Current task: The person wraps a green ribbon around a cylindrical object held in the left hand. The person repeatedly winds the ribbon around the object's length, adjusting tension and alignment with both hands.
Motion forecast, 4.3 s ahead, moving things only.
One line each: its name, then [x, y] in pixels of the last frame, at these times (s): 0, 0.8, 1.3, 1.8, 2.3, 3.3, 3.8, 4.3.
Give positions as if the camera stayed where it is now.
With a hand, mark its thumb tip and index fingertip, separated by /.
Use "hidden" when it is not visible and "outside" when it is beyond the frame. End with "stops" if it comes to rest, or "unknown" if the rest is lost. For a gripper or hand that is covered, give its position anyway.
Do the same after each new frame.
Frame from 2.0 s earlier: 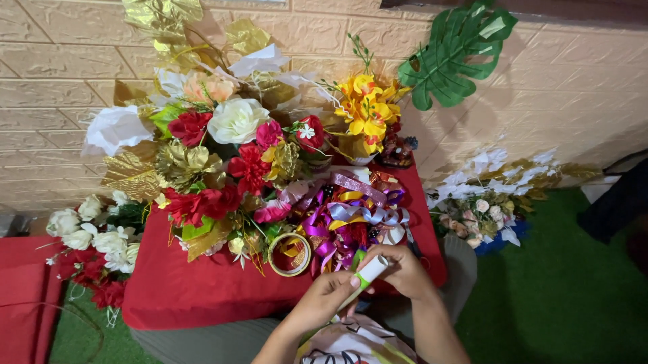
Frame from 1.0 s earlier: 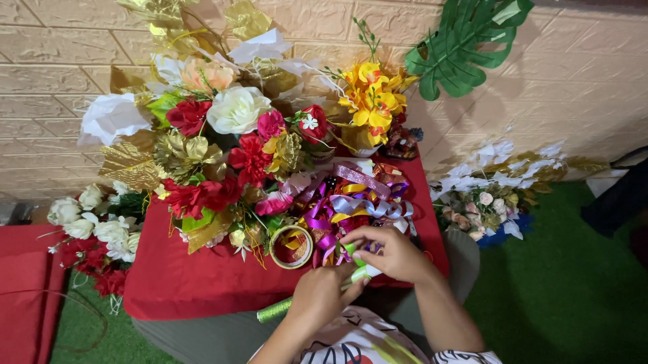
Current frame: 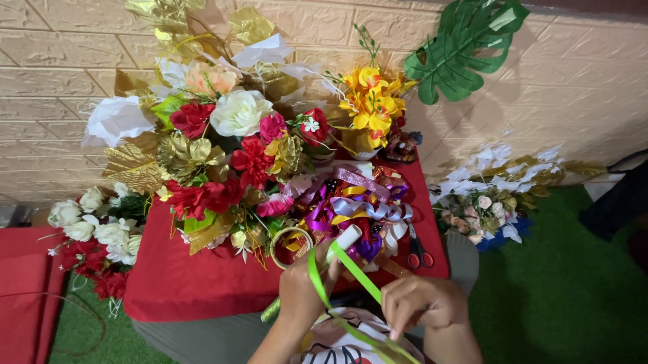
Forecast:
lime green satin ribbon: [356, 275] [375, 270] [333, 258] [340, 256] [347, 254] [360, 261] stops
left hand: [336, 256]/[333, 240] [323, 255]/[318, 234] [330, 259]/[327, 238] [339, 261]/[333, 240] [343, 261]/[339, 249] [342, 260]/[346, 242] [344, 260]/[350, 250] [339, 259]/[346, 259]
right hand: [401, 318]/[396, 332] [433, 292]/[429, 297] [360, 260]/[355, 235] [342, 269]/[344, 270] [355, 263]/[352, 263] [355, 260]/[352, 257] [348, 263]/[353, 259] [349, 263]/[354, 259]

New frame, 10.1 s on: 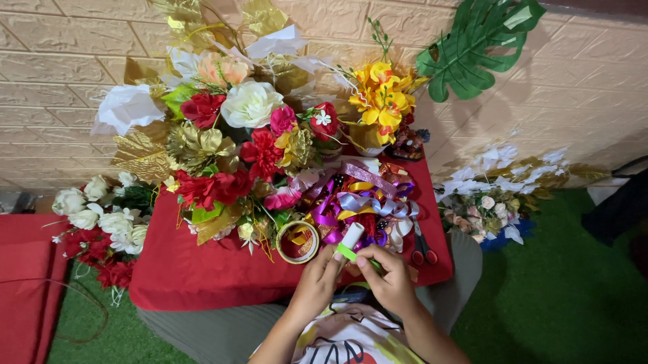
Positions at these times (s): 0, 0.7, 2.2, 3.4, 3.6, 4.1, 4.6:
white tube partly wrapped in green: [328, 272] [327, 276] [330, 283] [341, 298] [344, 299] [328, 285] [323, 291]
lime green satin ribbon: [356, 259] [359, 251] [356, 260] [358, 275] [362, 275] [357, 259] [355, 266]
left hand: [340, 255]/[345, 264] [345, 257]/[350, 267] [338, 261]/[353, 270] [354, 276]/[367, 281] [356, 280]/[367, 290] [356, 273]/[361, 263] [358, 283]/[355, 278]
right hand: [358, 259]/[354, 261] [358, 247]/[356, 254] [354, 261]/[353, 266] [356, 265]/[352, 261] [360, 265]/[354, 260] [372, 238]/[361, 253] [358, 266]/[352, 261]

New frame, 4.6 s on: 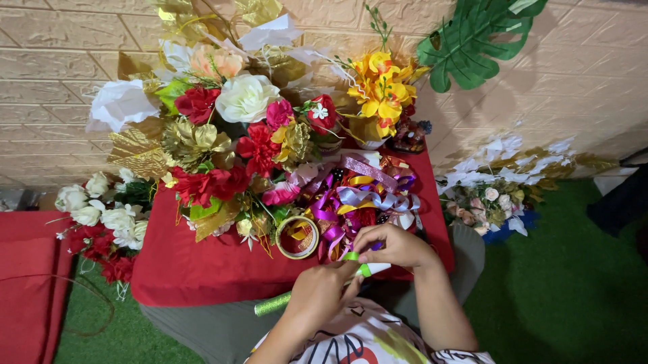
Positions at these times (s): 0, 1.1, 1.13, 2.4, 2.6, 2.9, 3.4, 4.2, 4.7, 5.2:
white tube partly wrapped in green: [324, 286] [302, 266] [302, 267] [304, 267] [305, 268] [308, 270] [316, 272] [333, 262] [334, 264] [350, 273]
lime green satin ribbon: [356, 261] [357, 262] [357, 262] [339, 250] [343, 247] [347, 248] [352, 248] [369, 246] [368, 246] [367, 256]
left hand: [360, 278]/[356, 273] [329, 245]/[324, 223] [328, 245]/[323, 223] [330, 249]/[326, 225] [336, 250]/[327, 228] [339, 252]/[332, 231] [343, 256]/[334, 243] [358, 248]/[352, 239] [359, 249]/[354, 242] [360, 254]/[364, 267]
right hand: [359, 261]/[353, 255] [390, 307]/[386, 313] [395, 312]/[388, 317] [340, 254]/[339, 260] [348, 252]/[343, 258] [353, 253]/[351, 259] [360, 252]/[359, 257] [377, 254]/[373, 255] [377, 253]/[373, 252] [378, 253]/[372, 242]

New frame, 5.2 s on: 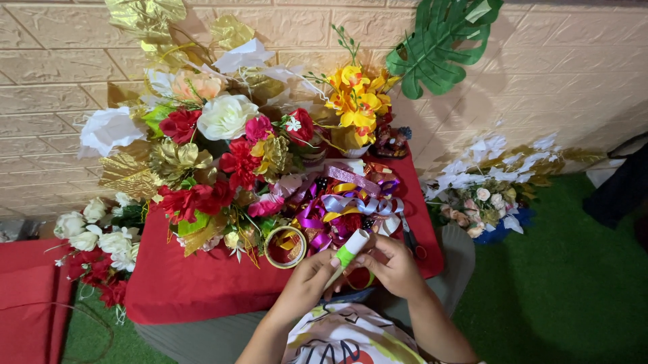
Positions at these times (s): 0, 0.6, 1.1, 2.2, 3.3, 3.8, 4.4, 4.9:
white tube partly wrapped in green: [330, 278] [336, 289] [332, 287] [300, 266] [301, 270] [300, 270] [313, 275] [306, 275]
lime green satin ribbon: [347, 261] [353, 267] [352, 255] [341, 266] [342, 244] stops
left hand: [339, 259]/[345, 272] [346, 273]/[359, 274] [357, 282]/[360, 267] [328, 250]/[325, 233] [332, 252]/[326, 238] [328, 254]/[321, 238] [333, 261]/[333, 251] [332, 257]/[327, 249]
right hand: [357, 257]/[352, 247] [358, 254]/[358, 252] [368, 243]/[359, 241] [361, 252]/[351, 246] [350, 252]/[349, 256] [349, 254]/[350, 259] [350, 254]/[351, 259] [346, 257]/[346, 262]

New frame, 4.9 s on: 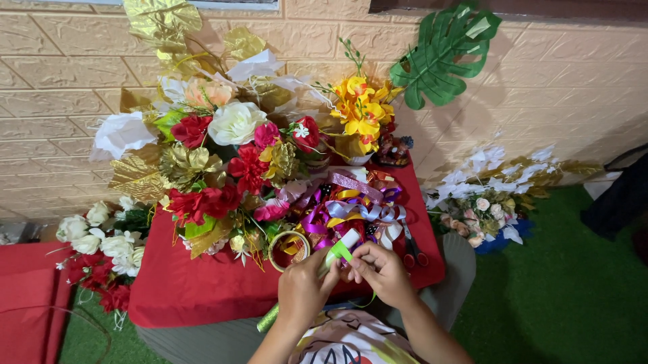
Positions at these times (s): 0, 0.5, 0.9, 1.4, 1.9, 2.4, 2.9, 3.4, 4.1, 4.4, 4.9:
white tube partly wrapped in green: [311, 279] [318, 280] [323, 279] [329, 285] [332, 292] [330, 289] [304, 292] [301, 276] [298, 258] stops
lime green satin ribbon: [344, 253] [345, 255] [345, 259] [346, 263] [351, 272] [351, 261] [343, 263] [358, 255] [343, 237] [345, 238] [343, 233]
left hand: [337, 261]/[332, 253] [338, 265]/[339, 258] [340, 264]/[348, 268] [339, 267]/[348, 279] [344, 279]/[357, 279] [353, 287]/[360, 272] [344, 277]/[336, 282] [328, 257]/[324, 237] [331, 240]/[335, 223] stops
right hand: [351, 261]/[351, 266] [352, 259]/[353, 261] [355, 261]/[355, 262] [362, 257]/[357, 254] [359, 261]/[361, 258] [364, 255]/[358, 257] [354, 269]/[346, 248] [390, 271]/[388, 256] [367, 240]/[355, 238] [351, 238]/[348, 243] [348, 241]/[346, 246]

